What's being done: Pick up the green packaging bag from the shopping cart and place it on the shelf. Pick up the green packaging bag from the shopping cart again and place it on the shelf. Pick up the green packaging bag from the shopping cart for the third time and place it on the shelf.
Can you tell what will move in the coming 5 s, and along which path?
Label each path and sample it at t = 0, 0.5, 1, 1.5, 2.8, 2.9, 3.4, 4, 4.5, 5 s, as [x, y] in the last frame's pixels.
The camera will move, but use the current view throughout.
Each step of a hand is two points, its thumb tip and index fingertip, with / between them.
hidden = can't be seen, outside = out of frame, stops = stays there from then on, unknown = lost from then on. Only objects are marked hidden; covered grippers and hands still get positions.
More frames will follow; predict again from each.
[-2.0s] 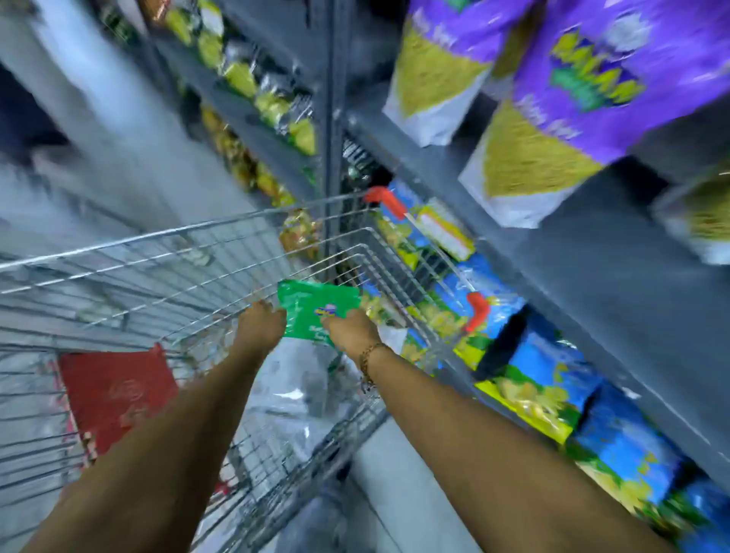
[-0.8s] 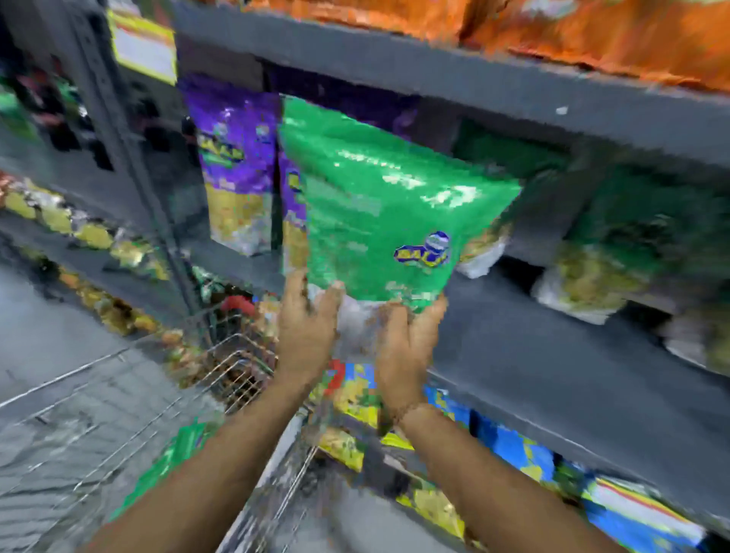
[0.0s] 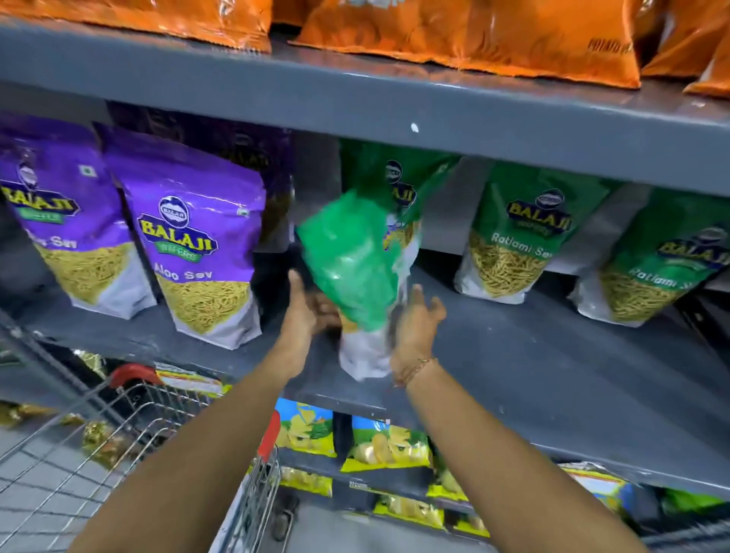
green Balaji snack bag: [359, 279] [383, 269] [376, 273] stops
green Balaji snack bag: hidden hidden hidden outside [547, 326] [581, 303] [574, 328] [567, 302] [579, 309] [579, 309]
left hand: [296, 271]/[340, 293] [351, 286]/[349, 284] [283, 339]/[296, 330] outside [494, 379]/[447, 361] [526, 334]/[489, 333] [553, 379]/[559, 392] [544, 314]/[506, 325] [100, 485]/[141, 481] outside
right hand: [413, 288]/[426, 298] [420, 290]/[398, 289] [390, 360]/[375, 363] [139, 518]/[146, 516] [570, 402]/[565, 376] [609, 380]/[597, 355] [594, 323]/[593, 320] [579, 322]/[545, 319] [211, 449]/[207, 475] outside

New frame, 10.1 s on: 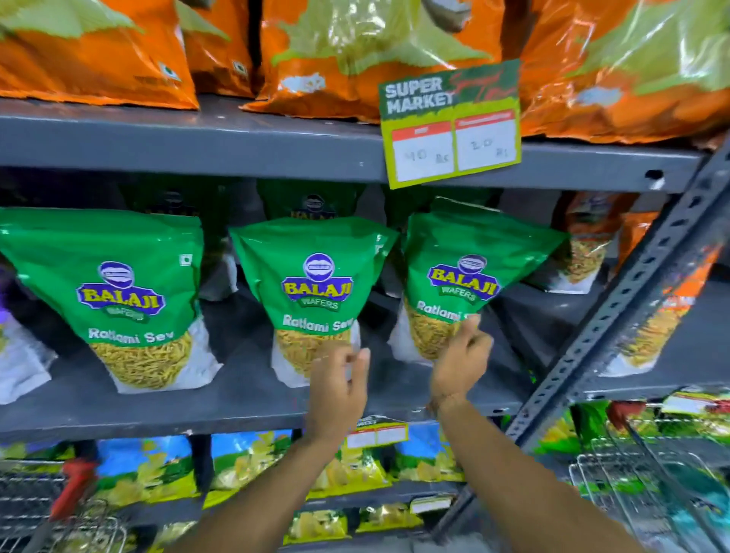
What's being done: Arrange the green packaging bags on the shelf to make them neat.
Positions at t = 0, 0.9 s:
left hand: [379, 338]/[373, 353] [448, 302]/[425, 296]
right hand: [481, 308]/[460, 327] [508, 291]/[479, 287]

